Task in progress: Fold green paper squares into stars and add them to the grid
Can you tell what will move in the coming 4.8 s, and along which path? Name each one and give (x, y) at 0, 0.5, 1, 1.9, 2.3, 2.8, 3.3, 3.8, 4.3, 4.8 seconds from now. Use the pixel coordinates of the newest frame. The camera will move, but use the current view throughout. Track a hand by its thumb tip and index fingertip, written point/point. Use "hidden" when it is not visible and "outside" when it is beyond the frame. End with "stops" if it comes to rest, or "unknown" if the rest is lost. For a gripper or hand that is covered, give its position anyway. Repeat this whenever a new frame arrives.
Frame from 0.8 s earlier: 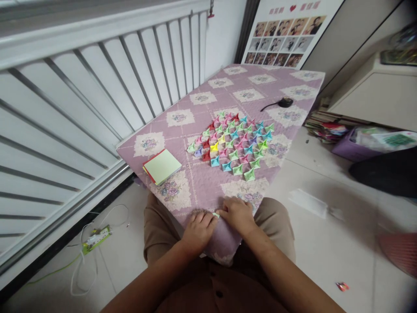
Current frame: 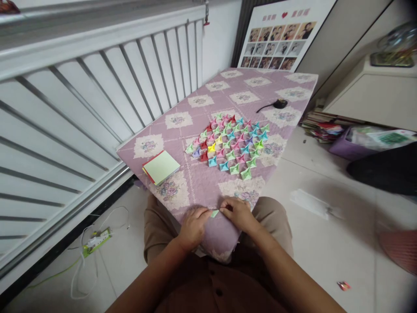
green origami star: (214, 213) (213, 210) (213, 210) (217, 201) (218, 201) (218, 205) (218, 211) (214, 212) (215, 212) (225, 211)
left hand: (202, 223)/(212, 212) (208, 214)/(211, 212) (209, 210)/(211, 211) (209, 201)/(209, 202) (208, 203)/(209, 203) (206, 206)/(208, 207) (209, 213)/(212, 213) (209, 214)/(212, 214) (209, 213)/(211, 214) (215, 216)/(216, 217)
right hand: (222, 208)/(222, 210) (220, 213)/(218, 212) (217, 209)/(216, 211) (223, 201)/(226, 206) (227, 200)/(228, 203) (226, 205)/(226, 206) (226, 212)/(222, 207) (219, 210)/(217, 210) (220, 210)/(217, 207) (236, 214)/(232, 210)

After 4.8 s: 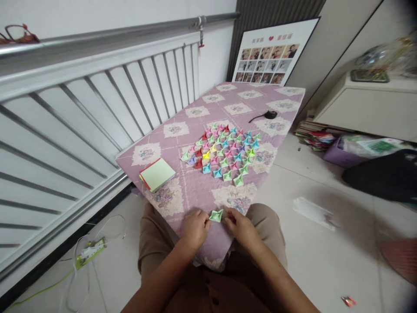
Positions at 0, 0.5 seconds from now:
left hand: (208, 221)/(208, 222) (204, 215)/(210, 214)
right hand: (227, 219)/(223, 215) (230, 220)/(231, 219)

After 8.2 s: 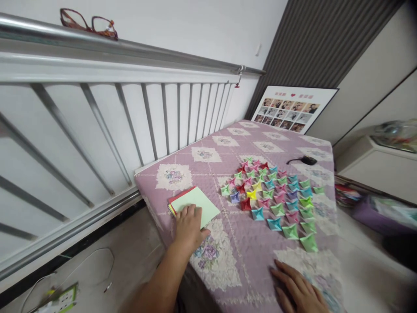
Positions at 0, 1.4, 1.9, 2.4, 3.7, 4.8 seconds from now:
left hand: (207, 227)/(202, 209) (197, 213)/(198, 215) (199, 219)/(199, 217) (203, 227)/(200, 217) (197, 215)/(197, 216) (198, 217)/(197, 215)
right hand: (276, 288)/(270, 271) (277, 288)/(270, 272) (277, 287)/(270, 271) (277, 288)/(270, 271) (254, 260)/(249, 250) (217, 213)/(209, 209)

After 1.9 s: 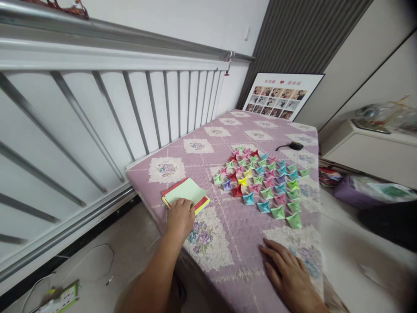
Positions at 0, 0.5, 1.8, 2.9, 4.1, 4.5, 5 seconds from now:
left hand: (192, 208)/(192, 206) (197, 215)/(194, 206) (190, 204)/(190, 205) stops
right hand: (266, 262)/(260, 249) (266, 263)/(260, 249) (245, 240)/(240, 231) (210, 201)/(203, 197) (210, 197)/(206, 198) (206, 198)/(206, 200) (203, 196)/(206, 201)

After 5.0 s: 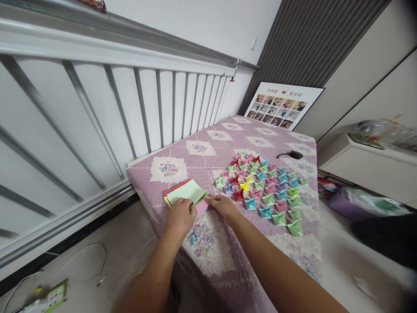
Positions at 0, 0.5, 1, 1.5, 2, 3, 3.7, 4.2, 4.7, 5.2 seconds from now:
light green paper square: hidden hidden hidden hidden (203, 205) (201, 205) (202, 207) (199, 203) (214, 191) (215, 185)
left hand: (192, 206)/(193, 205) (192, 206)/(192, 205) (192, 206)/(192, 205) (192, 206)/(193, 205) (192, 204)/(191, 206) (191, 204)/(190, 207) (194, 211)/(192, 209) (187, 207)/(192, 202) (185, 205)/(189, 196) (192, 214)/(194, 210)
right hand: (206, 198)/(209, 204) (208, 199)/(211, 203) (209, 197)/(211, 201) (209, 197)/(210, 200) (212, 194)/(210, 199) (208, 197)/(209, 199) (205, 202)/(206, 200) (204, 200)/(202, 196) (229, 191)/(228, 187) (227, 188)/(229, 188)

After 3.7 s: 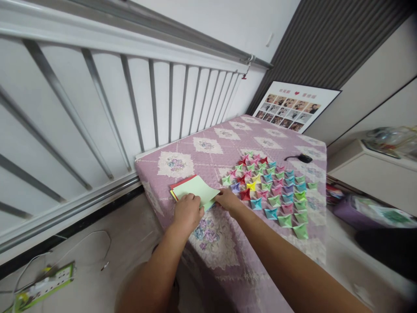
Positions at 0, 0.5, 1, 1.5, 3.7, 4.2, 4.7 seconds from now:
light green paper square: (208, 203) (206, 199) (222, 188) (224, 183) hidden hidden hidden
left hand: (201, 207)/(199, 204) (195, 202)/(199, 198) (193, 200)/(197, 192) (199, 209)/(200, 206) unknown
right hand: (212, 198)/(213, 197) (210, 196)/(209, 192) (236, 190)/(236, 186) (235, 186)/(238, 186) unknown

